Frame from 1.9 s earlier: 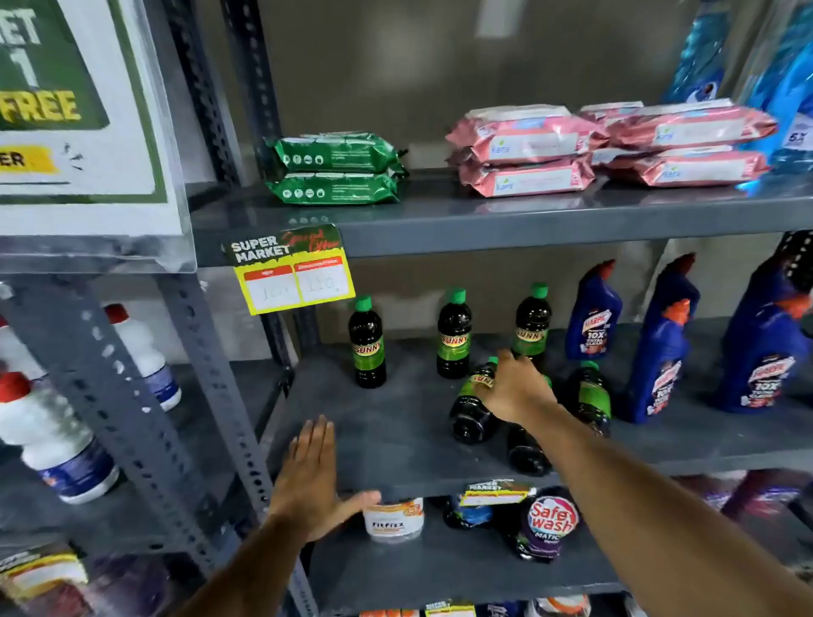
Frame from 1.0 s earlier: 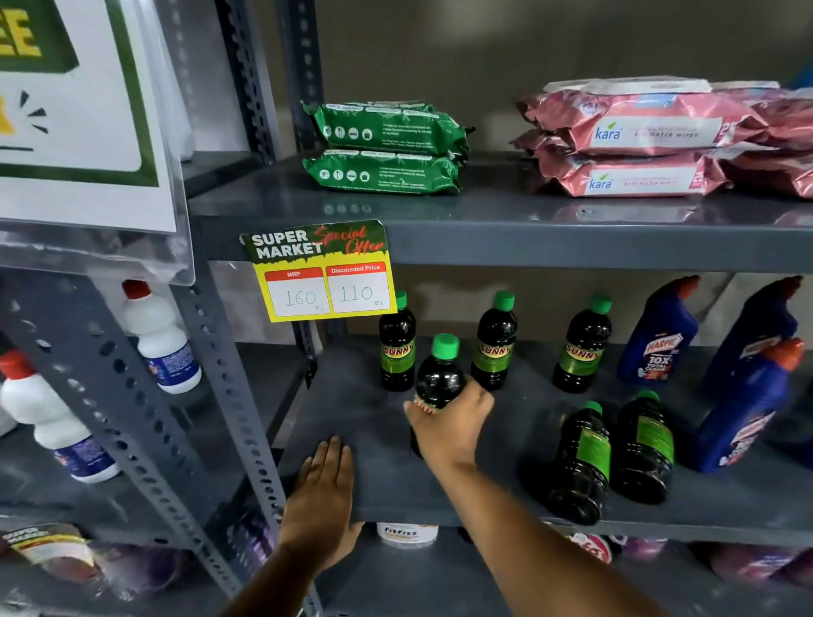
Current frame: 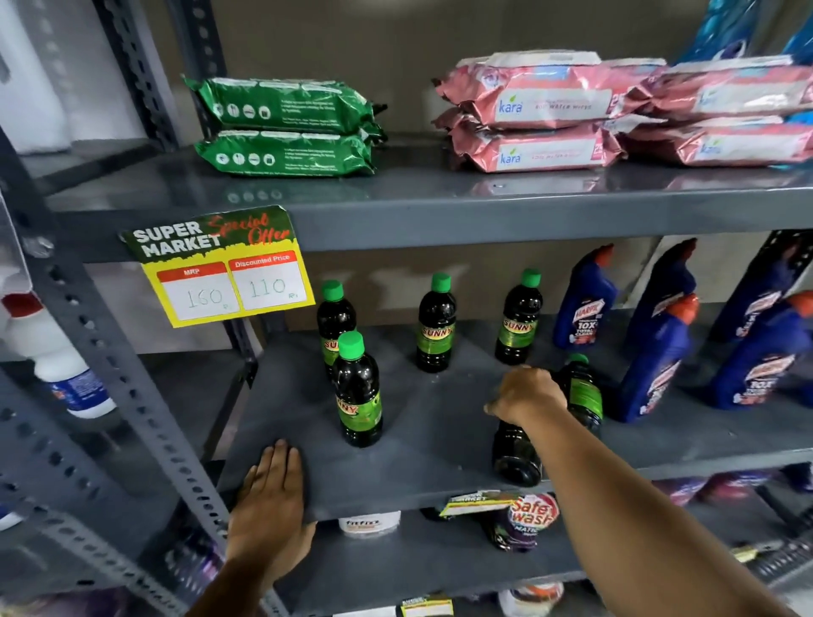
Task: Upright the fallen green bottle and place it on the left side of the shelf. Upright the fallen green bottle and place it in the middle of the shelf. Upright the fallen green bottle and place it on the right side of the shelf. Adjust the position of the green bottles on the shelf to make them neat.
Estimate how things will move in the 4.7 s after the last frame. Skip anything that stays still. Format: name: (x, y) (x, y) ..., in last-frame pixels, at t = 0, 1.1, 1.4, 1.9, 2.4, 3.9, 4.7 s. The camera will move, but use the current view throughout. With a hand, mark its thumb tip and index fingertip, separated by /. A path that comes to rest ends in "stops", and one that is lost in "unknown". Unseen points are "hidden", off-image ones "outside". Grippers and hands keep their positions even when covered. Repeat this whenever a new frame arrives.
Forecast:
dark Sunny bottle with green cap: (517, 435) (459, 375) (459, 375) (459, 375) (459, 375) (459, 375) (464, 368)
dark Sunny bottle with green cap: (582, 397) (582, 397) (565, 404) (566, 367) (563, 374) (580, 406) (582, 404)
left hand: (309, 548)/(287, 472) (311, 514)/(289, 451) (315, 509)/(290, 443) (315, 504)/(290, 442) (316, 509)/(290, 442) (306, 529)/(286, 460) (314, 505)/(290, 444)
right hand: (489, 408)/(522, 380) (519, 336)/(563, 326) (541, 392)/(582, 391) (536, 384)/(573, 362) (537, 416)/(587, 373) (545, 462)/(596, 417) (433, 402)/(477, 365)

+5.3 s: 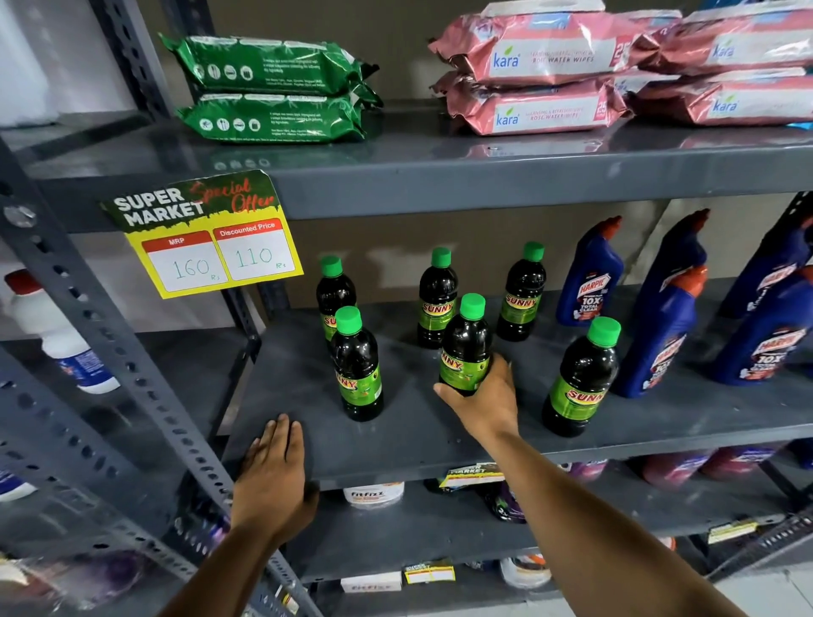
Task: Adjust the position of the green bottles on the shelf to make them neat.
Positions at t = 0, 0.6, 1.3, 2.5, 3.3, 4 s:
dark Sunny bottle with green cap: (357, 365) (357, 365) (357, 365) (346, 388) (338, 401) (335, 397)
dark Sunny bottle with green cap: (465, 349) (472, 375) (472, 382) stops
right hand: (437, 387)/(483, 353) (446, 422)/(471, 389) (352, 434)/(390, 373) (337, 435)/(359, 400) (327, 449)/(353, 412) (327, 444)/(346, 401)

